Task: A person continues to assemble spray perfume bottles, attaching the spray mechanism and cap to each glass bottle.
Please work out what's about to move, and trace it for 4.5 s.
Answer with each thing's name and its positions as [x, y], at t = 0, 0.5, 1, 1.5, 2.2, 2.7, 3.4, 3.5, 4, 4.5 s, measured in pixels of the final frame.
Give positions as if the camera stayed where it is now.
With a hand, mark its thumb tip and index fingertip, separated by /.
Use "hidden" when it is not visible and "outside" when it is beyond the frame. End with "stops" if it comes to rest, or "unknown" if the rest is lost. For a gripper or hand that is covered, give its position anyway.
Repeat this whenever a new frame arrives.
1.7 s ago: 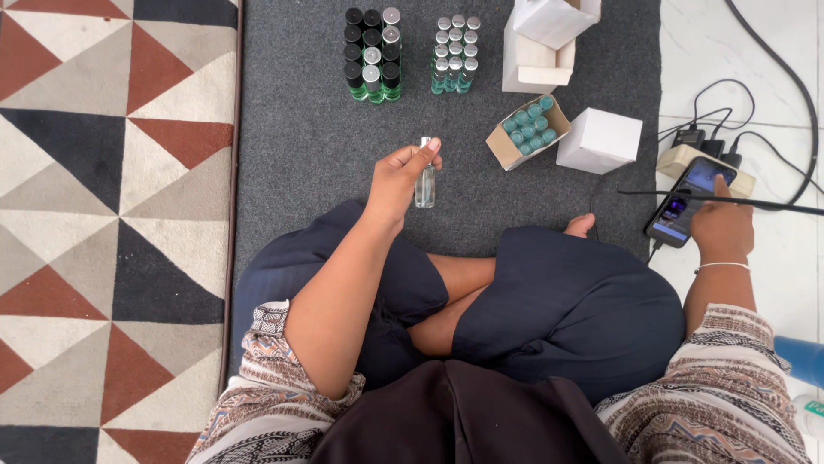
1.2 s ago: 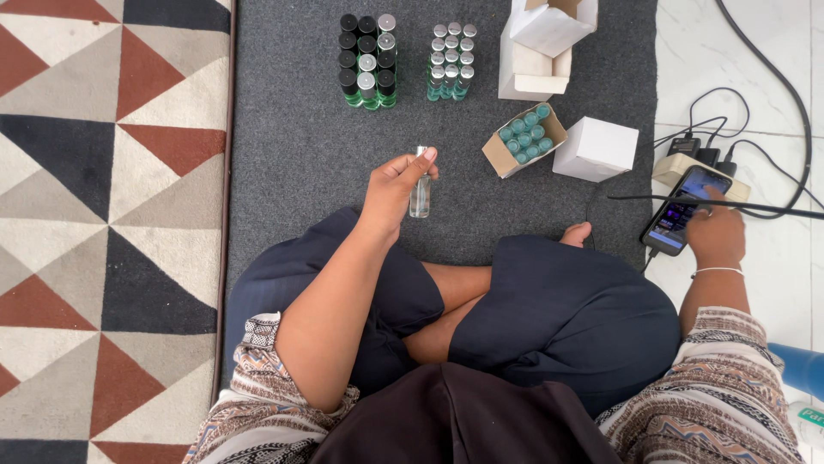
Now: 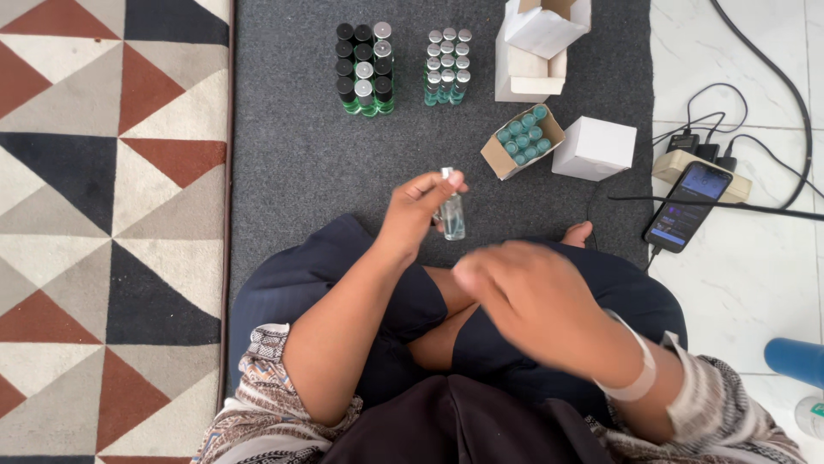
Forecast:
clear glass spray bottle: [452, 213] [438, 202] [438, 203] [456, 212] [472, 210] [437, 197] [452, 211] [452, 208] [449, 194] [445, 190]
shiny silver bottle cap: [435, 222] [423, 211] [424, 212] hidden hidden [419, 210] [421, 210] [421, 210] [422, 209] hidden
left hand: [458, 175]/[461, 187] [439, 163]/[445, 179] [441, 162]/[447, 178] [462, 178]/[458, 183] [462, 180]/[471, 183] [430, 159]/[437, 177] [449, 174]/[446, 193] [448, 172]/[445, 190] [429, 161]/[444, 167] [430, 165]/[440, 170]

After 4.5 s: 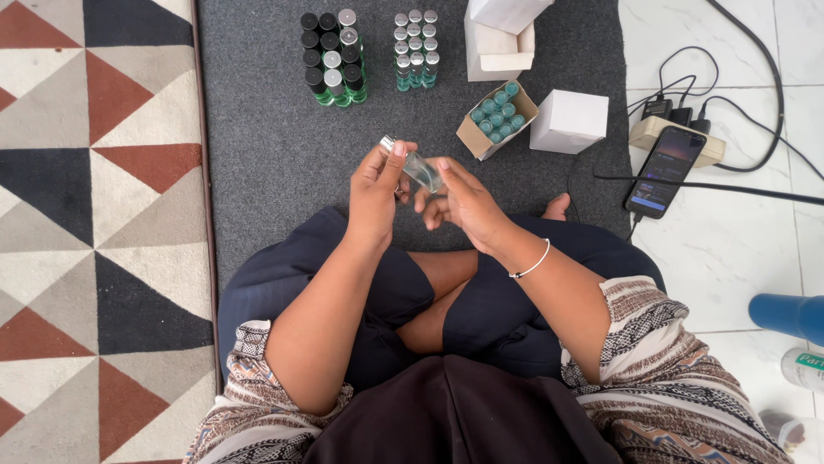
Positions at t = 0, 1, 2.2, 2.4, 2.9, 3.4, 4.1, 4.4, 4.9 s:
left hand: [400, 144]/[412, 149] [420, 153]/[421, 149] [410, 147]/[413, 157] [401, 144]/[400, 168] [399, 143]/[403, 165] [413, 151]/[407, 163] [414, 152]/[421, 156] [417, 153]/[415, 163] [408, 149]/[408, 170]
right hand: [439, 160]/[413, 166] [447, 154]/[428, 189] [449, 155]/[431, 167] [422, 179]/[426, 164] [431, 168]/[422, 180] [439, 160]/[425, 169] [443, 155]/[436, 205] [438, 160]/[428, 167] [426, 180]/[422, 161]

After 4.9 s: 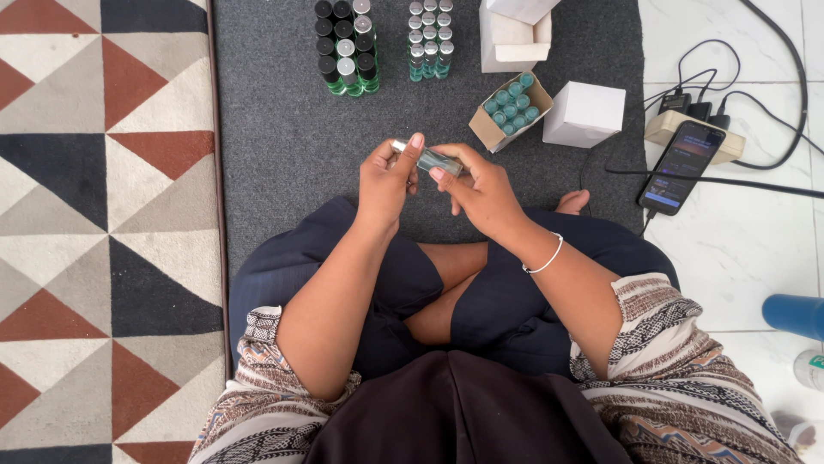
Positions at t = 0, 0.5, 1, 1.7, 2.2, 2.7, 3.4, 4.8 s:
left hand: [420, 138]/[420, 159] [435, 144]/[433, 147] [425, 139]/[415, 160] [424, 143]/[414, 159] [419, 138]/[405, 159] [420, 135]/[409, 164] [419, 137]/[428, 145] [430, 146]/[435, 139]
right hand: [437, 170]/[434, 151] [463, 139]/[455, 192] [430, 175]/[431, 158] [450, 242]/[456, 204] [426, 259]/[395, 240] [426, 191]/[437, 141] [449, 159]/[427, 162] [457, 142]/[434, 158]

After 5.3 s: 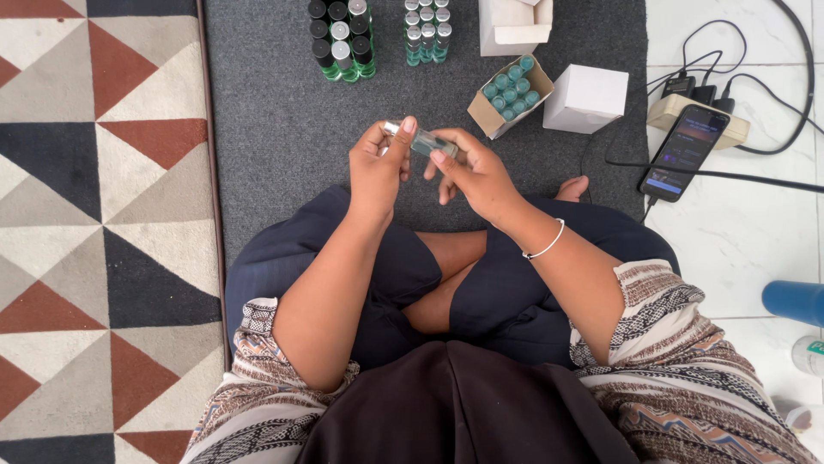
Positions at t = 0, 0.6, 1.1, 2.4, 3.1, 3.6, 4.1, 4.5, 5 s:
clear glass spray bottle: [429, 143] [440, 149] [430, 143] [436, 145] [435, 147] [423, 165] [425, 159] [429, 162] [437, 165]
shiny silver bottle cap: [396, 156] [392, 155] hidden hidden [393, 158] [389, 149] [363, 138] [394, 151] [408, 160]
left hand: [411, 124]/[415, 133] [420, 126]/[426, 126] [415, 124]/[413, 142] [419, 127]/[420, 134] [390, 108]/[404, 124] [381, 117]/[393, 105] [355, 112]/[369, 95] [388, 125]/[413, 108] [395, 135]/[427, 119]
right hand: [436, 152]/[426, 136] [456, 131]/[436, 177] [438, 149]/[435, 137] [434, 151]/[434, 145] [432, 160]/[428, 138] [422, 174]/[415, 153] [424, 171]/[415, 149] [426, 170]/[418, 148] [427, 171]/[426, 148]

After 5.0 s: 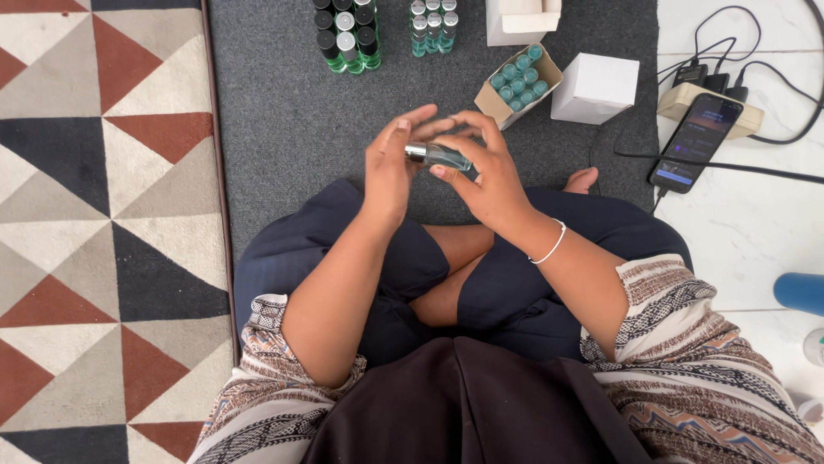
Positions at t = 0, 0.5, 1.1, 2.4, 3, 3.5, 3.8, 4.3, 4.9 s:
clear glass spray bottle: [445, 157] [449, 156] [546, 54] hidden [542, 74] hidden hidden hidden hidden
shiny silver bottle cap: [416, 152] [415, 153] [514, 51] hidden hidden hidden hidden hidden hidden
left hand: [403, 127]/[435, 110] [404, 124]/[430, 111] [462, 158]/[466, 156] [472, 209]/[467, 198] stops
right hand: [435, 163]/[434, 139] [438, 165]/[436, 138] [544, 65]/[554, 41] [552, 44]/[559, 54] [543, 67]/[548, 59] [541, 48]/[546, 62] [544, 39]/[548, 64] [546, 34]/[548, 65] [482, 128]/[468, 70]

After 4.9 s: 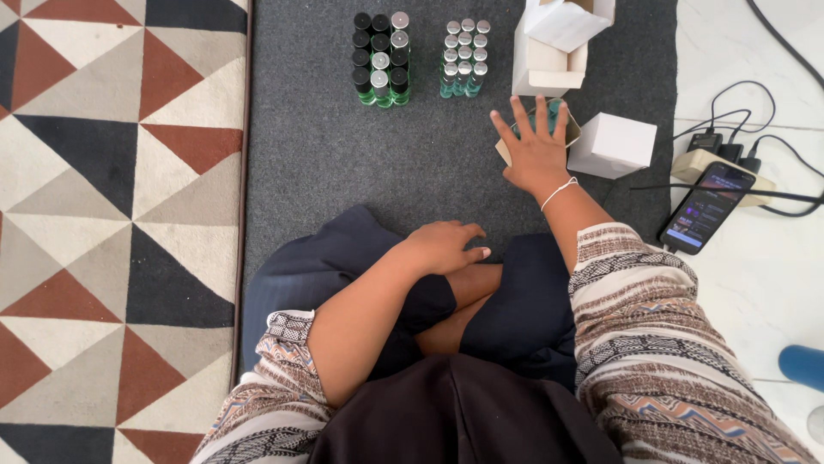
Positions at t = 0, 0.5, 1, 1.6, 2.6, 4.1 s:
closed white carton: [613, 146] [613, 146] [606, 143] [604, 102] [556, 116] [584, 117]
right hand: [503, 170]/[496, 114] [552, 135]/[584, 80] [598, 163]/[604, 109] [614, 135]/[599, 70] [568, 142]/[536, 91] [514, 174]/[508, 160]

